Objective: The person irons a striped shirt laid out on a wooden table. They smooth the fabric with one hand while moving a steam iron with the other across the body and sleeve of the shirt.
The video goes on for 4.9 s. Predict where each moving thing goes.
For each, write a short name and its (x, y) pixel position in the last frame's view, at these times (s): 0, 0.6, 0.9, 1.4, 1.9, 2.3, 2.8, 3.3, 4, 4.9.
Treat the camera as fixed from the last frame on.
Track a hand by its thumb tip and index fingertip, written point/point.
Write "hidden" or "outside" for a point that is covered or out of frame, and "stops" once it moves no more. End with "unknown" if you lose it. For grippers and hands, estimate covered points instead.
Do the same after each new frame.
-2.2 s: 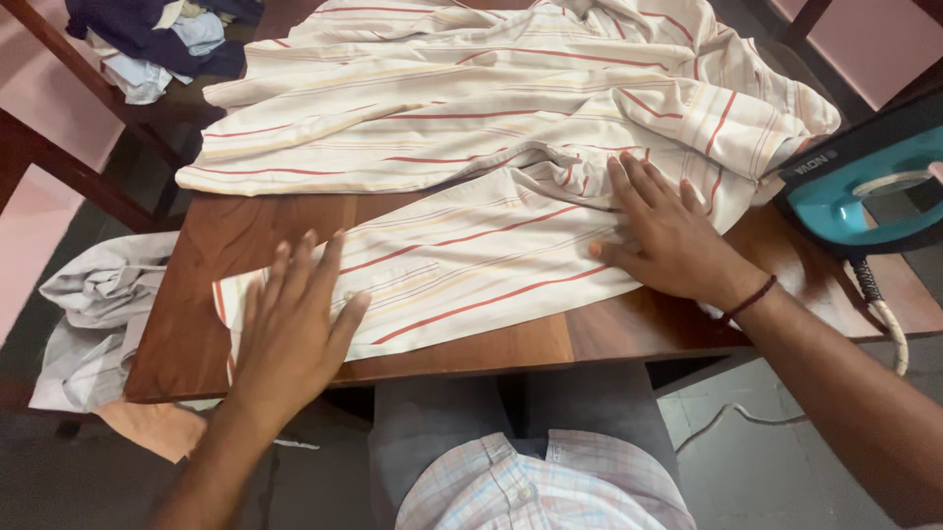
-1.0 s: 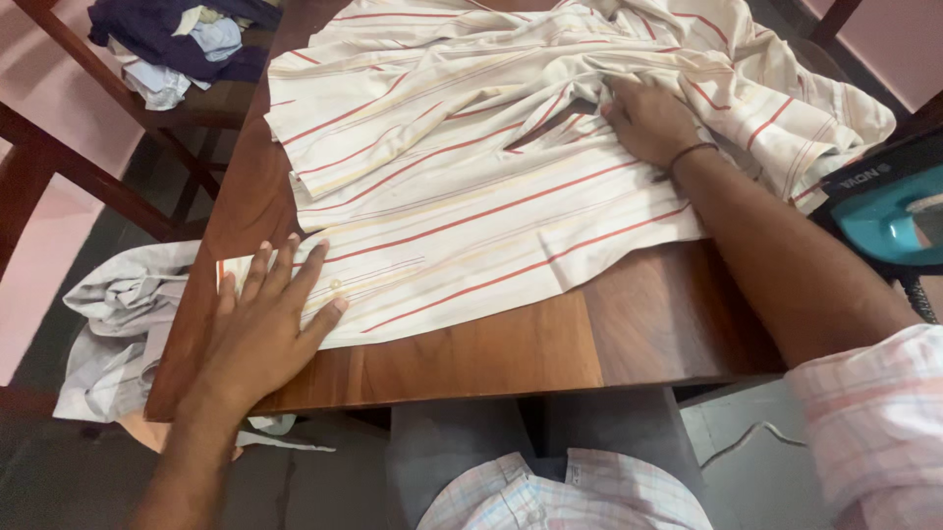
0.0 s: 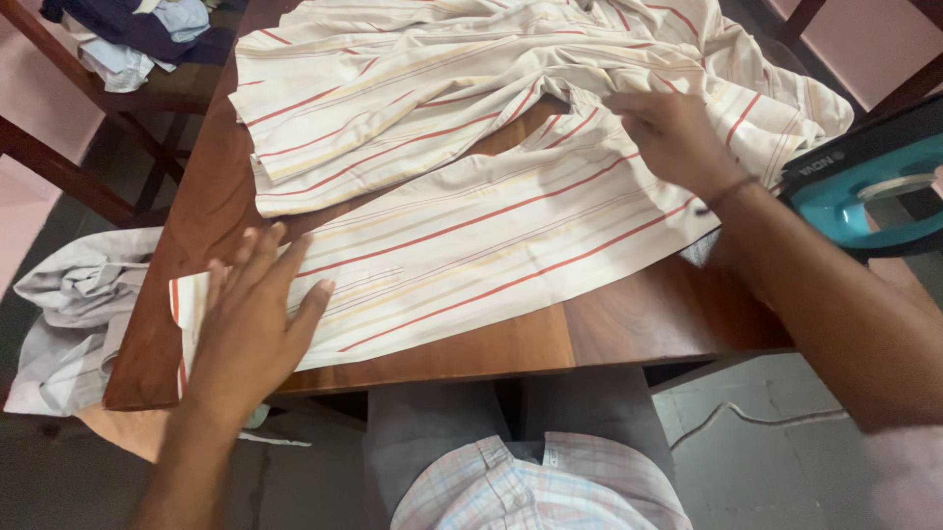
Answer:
left hand: (329, 283)/(303, 238) (347, 301)/(322, 242) (378, 215)/(380, 187) (365, 163)/(360, 132) (480, 158)/(492, 145) (343, 231)/(346, 194) (286, 285)/(268, 241) (345, 246)/(331, 193) (568, 141)/(568, 133) (462, 252)/(454, 196)
right hand: (620, 115)/(604, 98) (580, 136)/(581, 93) (564, 171)/(553, 121) (549, 204)/(541, 162) (553, 281)/(515, 240) (620, 97)/(594, 85) (592, 118)/(575, 96) (564, 203)/(552, 137) (616, 259)/(604, 196) (679, 226)/(688, 167)

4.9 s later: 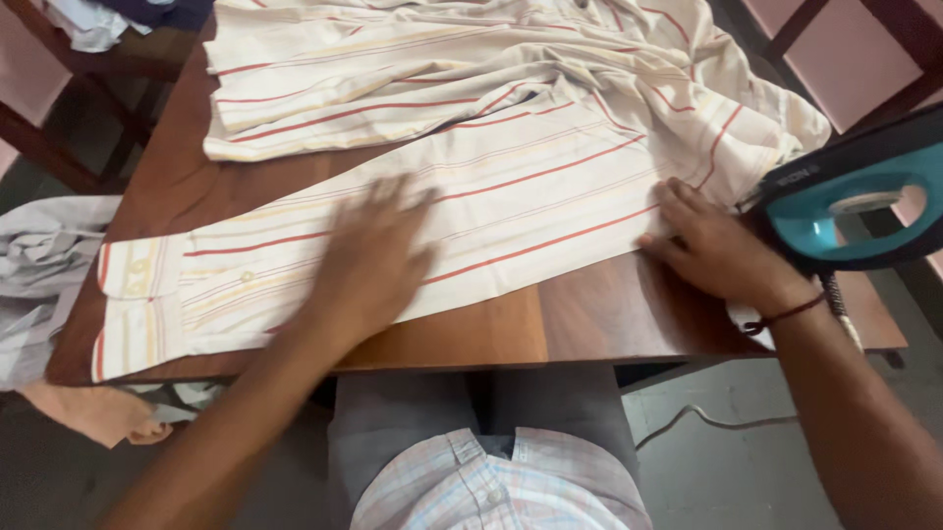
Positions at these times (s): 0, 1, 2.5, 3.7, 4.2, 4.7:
cream shirt with red stripes: (501, 97) (487, 110) stops
teal and black steam iron: (855, 203) (855, 203) (823, 178) (427, 230) (526, 202) (590, 185)
left hand: (431, 249)/(428, 192) (233, 290)/(199, 241) stops
right hand: (645, 240)/(658, 184) (580, 190)/(571, 147) (852, 160)/(888, 119) (418, 186)/(414, 167) (523, 147)/(527, 128) (588, 123)/(599, 111)

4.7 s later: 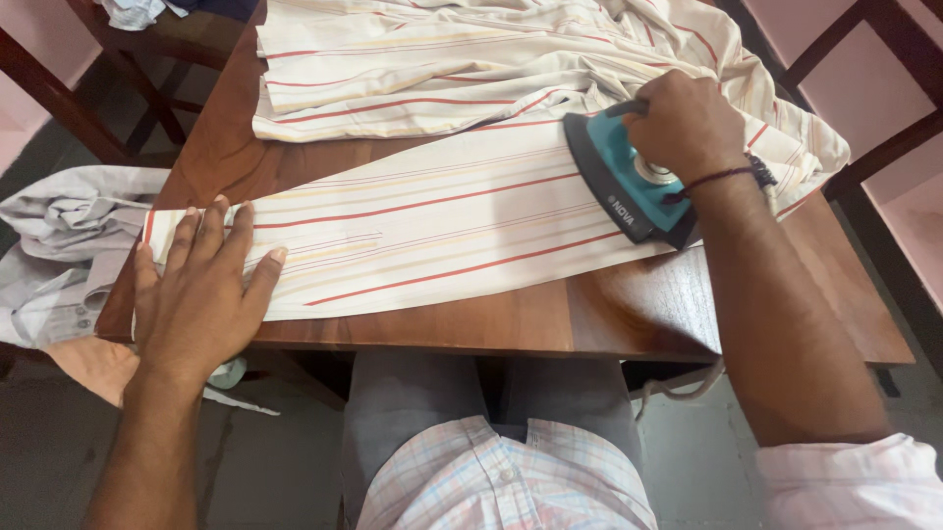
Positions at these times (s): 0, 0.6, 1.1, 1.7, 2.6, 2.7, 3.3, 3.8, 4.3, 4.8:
teal and black steam iron: (634, 177) (629, 188) (551, 195) (647, 173) (700, 196) (697, 199) (497, 204) (466, 218) (596, 191) (648, 189)
right hand: (628, 119)/(639, 109) (621, 134)/(626, 113) (542, 146)/(545, 129) (644, 120)/(654, 107) (702, 144)/(710, 130) (701, 149)/(708, 132) (497, 157)/(482, 128) (448, 170)/(443, 154) (589, 136)/(591, 113) (649, 137)/(652, 113)

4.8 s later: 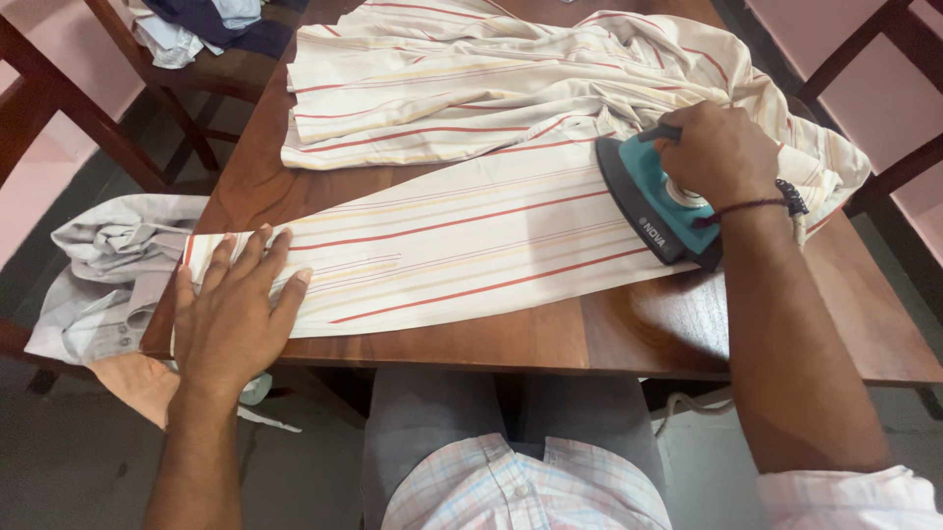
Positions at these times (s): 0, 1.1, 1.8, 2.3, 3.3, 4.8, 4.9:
teal and black steam iron: (660, 199) (663, 209) (665, 204) (667, 218) (461, 242) (670, 204) (668, 206)
right hand: (658, 149)/(661, 126) (664, 163)/(661, 137) (669, 157)/(668, 140) (666, 170)/(667, 146) (442, 195)/(438, 182) (672, 159)/(674, 136) (672, 162)/(672, 136)

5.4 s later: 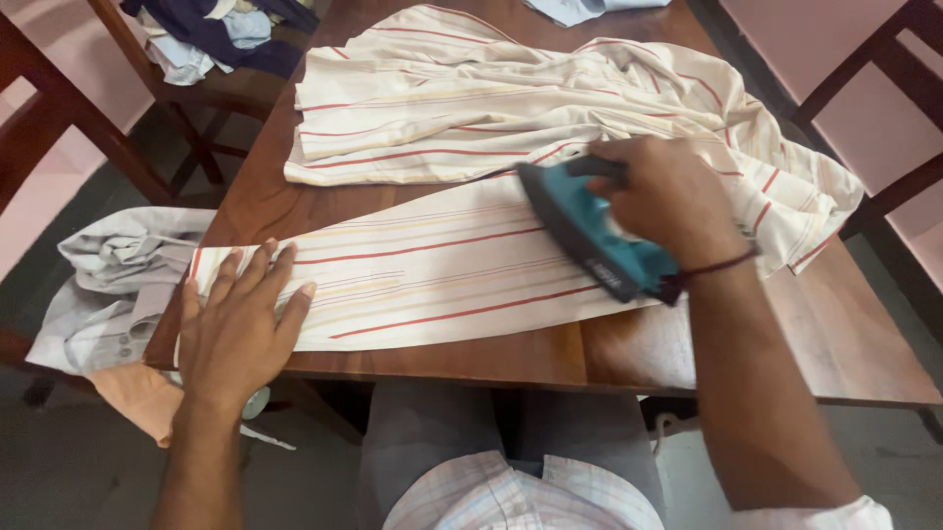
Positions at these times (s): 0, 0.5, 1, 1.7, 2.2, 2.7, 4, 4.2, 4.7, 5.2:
teal and black steam iron: (597, 228) (530, 247) (633, 228) (672, 228) (492, 256) (393, 284) (616, 237) (640, 237) (679, 232) (674, 231)
left hand: (306, 293)/(284, 249) (309, 293)/(286, 250) (308, 291)/(287, 248) (307, 292)/(287, 249) (305, 293)/(284, 250) (290, 303)/(271, 250) (281, 301)/(266, 252) stops
right hand: (594, 189)/(589, 154) (516, 205)/(510, 178) (626, 183)/(628, 154) (668, 182)/(666, 153) (475, 220)/(463, 196) (366, 248)/(352, 226) (610, 193)/(608, 166) (639, 192)/(641, 164) (683, 186)/(684, 161) (675, 191)/(675, 163)

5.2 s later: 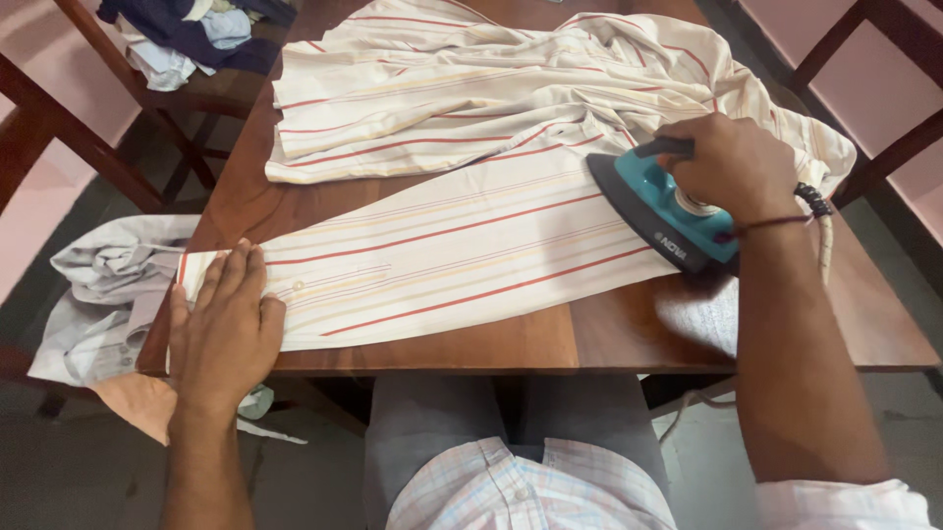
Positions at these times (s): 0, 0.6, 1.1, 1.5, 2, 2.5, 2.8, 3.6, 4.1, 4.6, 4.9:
teal and black steam iron: (666, 206) (655, 210) (672, 200) (661, 214) (493, 278) (433, 309) (417, 312) (524, 283) (587, 259) (639, 243) (655, 240)
left hand: (267, 299)/(248, 249) (268, 298)/(249, 248) (272, 299)/(250, 248) (272, 301)/(250, 252) (268, 299)/(251, 250) (273, 289)/(260, 243) (290, 281)/(272, 243) stops
right hand: (665, 164)/(664, 135) (650, 168)/(645, 137) (675, 154)/(676, 134) (658, 181)/(648, 142) (498, 258)/(446, 233) (415, 294)/(380, 271) (373, 289)/(382, 271) (492, 237)/(503, 233) (560, 203)/(588, 207) (621, 188)/(646, 190) (635, 189)/(660, 188)

